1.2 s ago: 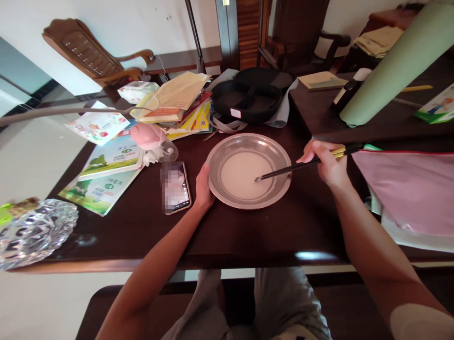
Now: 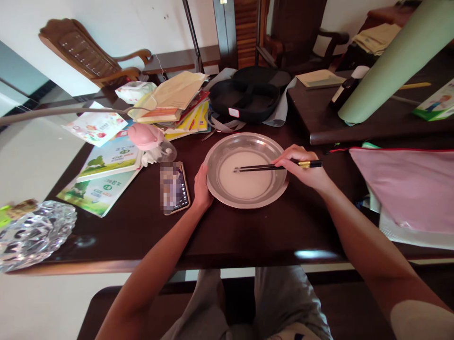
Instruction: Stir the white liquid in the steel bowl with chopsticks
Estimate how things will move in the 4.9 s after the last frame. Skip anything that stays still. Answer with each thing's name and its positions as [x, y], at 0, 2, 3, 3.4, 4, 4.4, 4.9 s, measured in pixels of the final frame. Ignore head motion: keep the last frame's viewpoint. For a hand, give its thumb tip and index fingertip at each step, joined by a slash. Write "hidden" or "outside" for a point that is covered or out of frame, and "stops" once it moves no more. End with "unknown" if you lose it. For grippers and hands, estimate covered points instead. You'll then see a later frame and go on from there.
pair of black chopsticks with gold bands: [279, 167] [304, 162] [302, 165] [302, 161] [298, 168] [305, 164] [302, 165]
right hand: [276, 160]/[277, 167] [301, 142]/[296, 162] [303, 144]/[297, 163] [301, 143]/[295, 160] [294, 149]/[291, 167] [304, 144]/[296, 164] [300, 145]/[294, 165]

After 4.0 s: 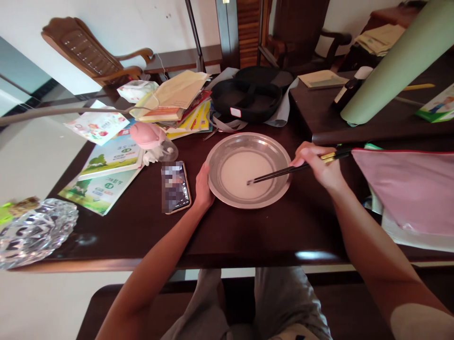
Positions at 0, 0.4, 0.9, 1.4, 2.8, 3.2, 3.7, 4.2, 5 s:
right hand: [296, 150]/[293, 167] [306, 144]/[297, 164] [302, 145]/[295, 166] [296, 149]/[291, 166] [294, 150]/[290, 166] [301, 146]/[294, 163] [299, 147]/[293, 165] [293, 151]/[288, 167] [293, 149]/[288, 162]

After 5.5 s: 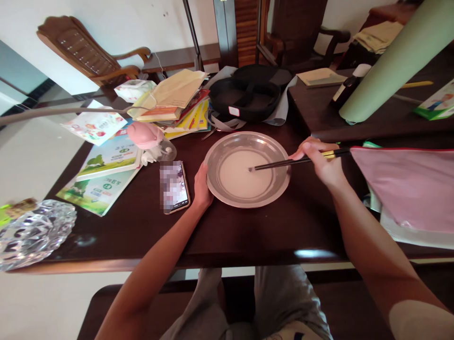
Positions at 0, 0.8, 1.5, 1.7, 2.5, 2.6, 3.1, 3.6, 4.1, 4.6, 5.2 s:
pair of black chopsticks with gold bands: [300, 161] [281, 164] [302, 165] [278, 168] [297, 167] [280, 169] [277, 170] [278, 168] [279, 166] [280, 165] [298, 162]
right hand: [297, 145]/[289, 160] [280, 156]/[277, 166] [299, 146]/[292, 165] [278, 159]/[277, 168] [294, 150]/[289, 168] [283, 158]/[280, 168] [279, 160]/[277, 169] [276, 161]/[275, 168] [276, 159]/[276, 166] [277, 158]/[278, 166] [294, 147]/[288, 162]

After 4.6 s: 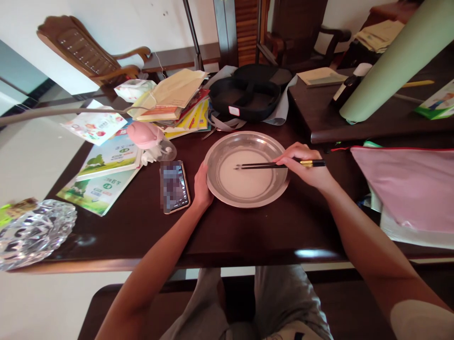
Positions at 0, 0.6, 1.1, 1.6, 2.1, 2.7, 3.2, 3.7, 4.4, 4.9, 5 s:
pair of black chopsticks with gold bands: [280, 165] [299, 161] [303, 161] [304, 163] [303, 163] [287, 169] [283, 170] [281, 170] [296, 161] [300, 161] [301, 166]
right hand: [277, 158]/[278, 166] [294, 147]/[288, 161] [299, 144]/[291, 161] [300, 145]/[292, 164] [302, 144]/[293, 164] [286, 154]/[283, 168] [282, 157]/[279, 169] [280, 159]/[279, 169] [293, 148]/[288, 162] [295, 146]/[289, 162] [298, 146]/[292, 165]

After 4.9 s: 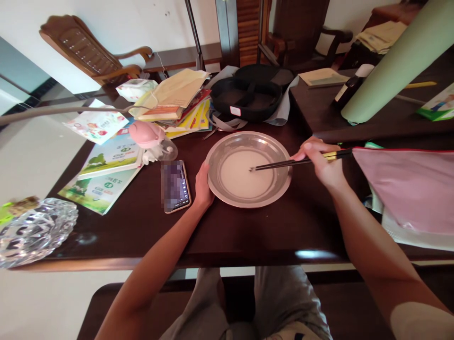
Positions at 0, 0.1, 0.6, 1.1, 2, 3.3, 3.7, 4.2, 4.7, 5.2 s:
pair of black chopsticks with gold bands: [302, 161] [302, 166] [298, 167] [291, 170] [296, 168] [292, 163] [280, 166] [288, 164] [297, 160] [302, 159]
right hand: [296, 146]/[291, 162] [299, 147]/[293, 166] [296, 150]/[290, 168] [289, 154]/[284, 170] [294, 152]/[288, 169] [288, 151]/[285, 164] [277, 159]/[277, 169] [285, 154]/[283, 164] [287, 144]/[287, 161] [301, 141]/[300, 149]

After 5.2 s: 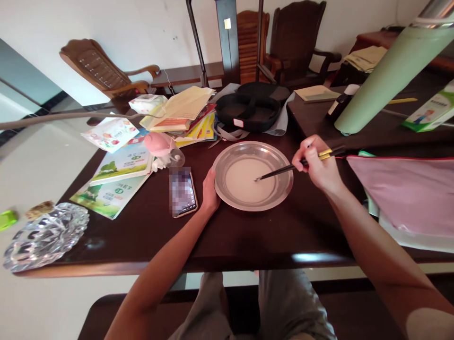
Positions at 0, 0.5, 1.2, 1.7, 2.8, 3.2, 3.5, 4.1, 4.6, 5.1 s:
pair of black chopsticks with gold bands: [301, 164] [295, 161] [280, 171] [286, 167] [300, 169] [305, 168] [285, 171] [305, 168] [304, 170] [301, 173]
right hand: [299, 149]/[299, 156] [292, 151]/[301, 149] [291, 158]/[290, 167] [300, 153]/[302, 165] [309, 152]/[305, 165] [313, 149]/[307, 165] [295, 159]/[292, 171] [314, 150]/[306, 166] [314, 152]/[306, 167] [311, 153]/[303, 169]

